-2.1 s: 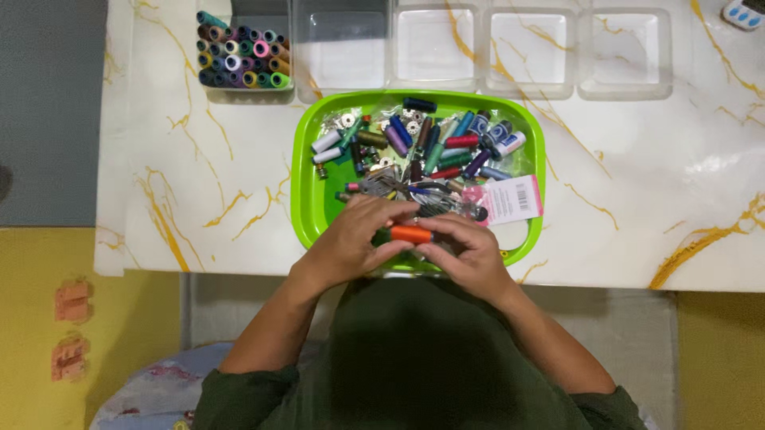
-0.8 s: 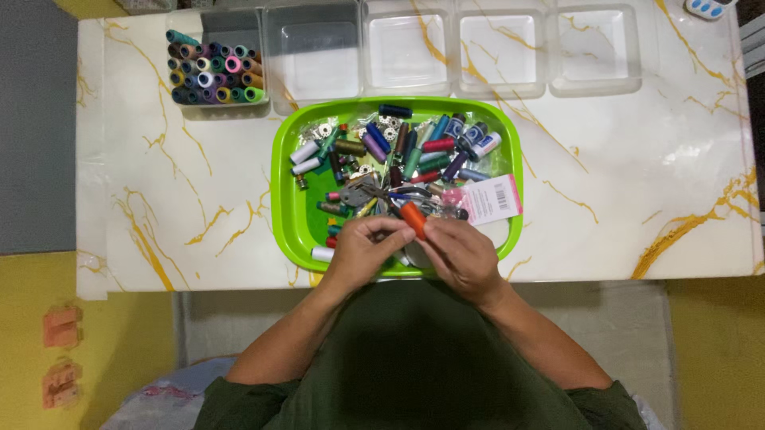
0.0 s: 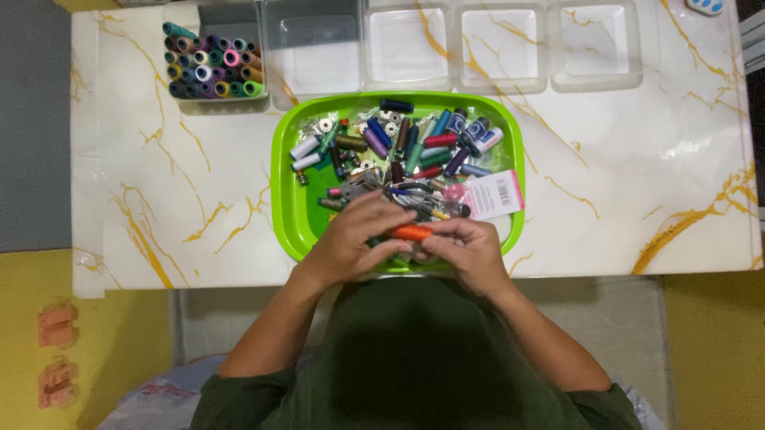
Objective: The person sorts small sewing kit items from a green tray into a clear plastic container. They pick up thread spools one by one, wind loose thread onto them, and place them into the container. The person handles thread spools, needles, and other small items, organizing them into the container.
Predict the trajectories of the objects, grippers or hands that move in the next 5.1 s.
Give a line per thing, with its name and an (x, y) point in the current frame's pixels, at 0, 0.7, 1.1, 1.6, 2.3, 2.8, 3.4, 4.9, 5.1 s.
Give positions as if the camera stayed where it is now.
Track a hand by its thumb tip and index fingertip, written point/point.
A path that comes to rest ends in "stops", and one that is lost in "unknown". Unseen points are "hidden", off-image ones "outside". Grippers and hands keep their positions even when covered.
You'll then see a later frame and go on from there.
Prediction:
orange thread spool: (411, 233) (398, 241) (473, 196) (466, 187) (452, 206) (536, 147) (429, 205) (443, 236) (422, 244)
left hand: (403, 247)/(410, 215) (371, 233)/(371, 234) (51, 199)/(66, 199) (241, 215)/(232, 195) (413, 230)/(422, 220) (101, 249)/(108, 243) (394, 244)/(410, 204) (418, 241)/(424, 233) (407, 241)/(411, 235)
right hand: (431, 241)/(426, 229) (418, 241)/(411, 231) (484, 206)/(485, 188) (473, 203)/(479, 183) (449, 212)/(456, 181) (527, 156)/(535, 136) (432, 220)/(437, 191) (446, 251)/(441, 233) (427, 255)/(424, 236)

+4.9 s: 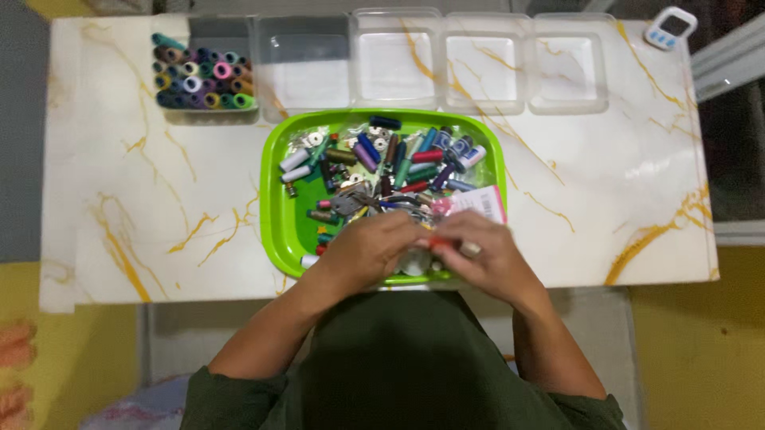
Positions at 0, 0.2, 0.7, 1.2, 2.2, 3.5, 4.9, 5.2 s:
orange thread spool: (439, 242) (421, 249) (388, 221) (373, 285) (331, 254) (362, 225) (390, 243) (381, 234)
left hand: (416, 247)/(421, 239) (405, 247)/(410, 241) (373, 260)/(376, 253) (363, 251)/(368, 247) (313, 250)/(315, 242) (350, 235)/(352, 232) (379, 235)/(385, 240) (357, 235)/(356, 216)
right hand: (442, 256)/(437, 239) (425, 260)/(422, 242) (394, 254)/(392, 241) (382, 277)/(380, 262) (339, 261)/(335, 246) (367, 244)/(370, 227) (405, 249)/(401, 234) (395, 244)/(392, 230)

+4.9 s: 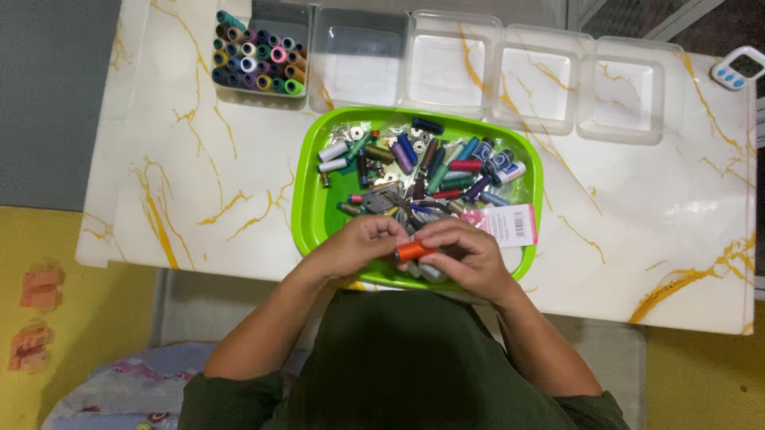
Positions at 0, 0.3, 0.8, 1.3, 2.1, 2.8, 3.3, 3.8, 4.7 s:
orange thread spool: (414, 251) (406, 241) (388, 236) (353, 231) (226, 11) (233, 16) stops
white thread spool: (332, 152) (332, 152) (332, 152) (332, 152) (332, 152) (332, 152) (332, 152) (332, 152) (380, 190)
left hand: (403, 241)/(407, 246) (383, 239)/(384, 220) (383, 247)/(386, 228) (340, 229)/(346, 225) (298, 223)/(298, 213) (292, 225)/(293, 215) (298, 225)/(297, 210) (310, 182)/(309, 175) (379, 205)/(381, 160)
right hand: (427, 260)/(426, 244) (418, 253)/(418, 239) (401, 249)/(398, 236) (362, 243)/(360, 226) (234, 19)/(229, 9) (232, 18)/(230, 14) (294, 51)/(285, 38) (424, 238)/(428, 223) (430, 242)/(438, 217)

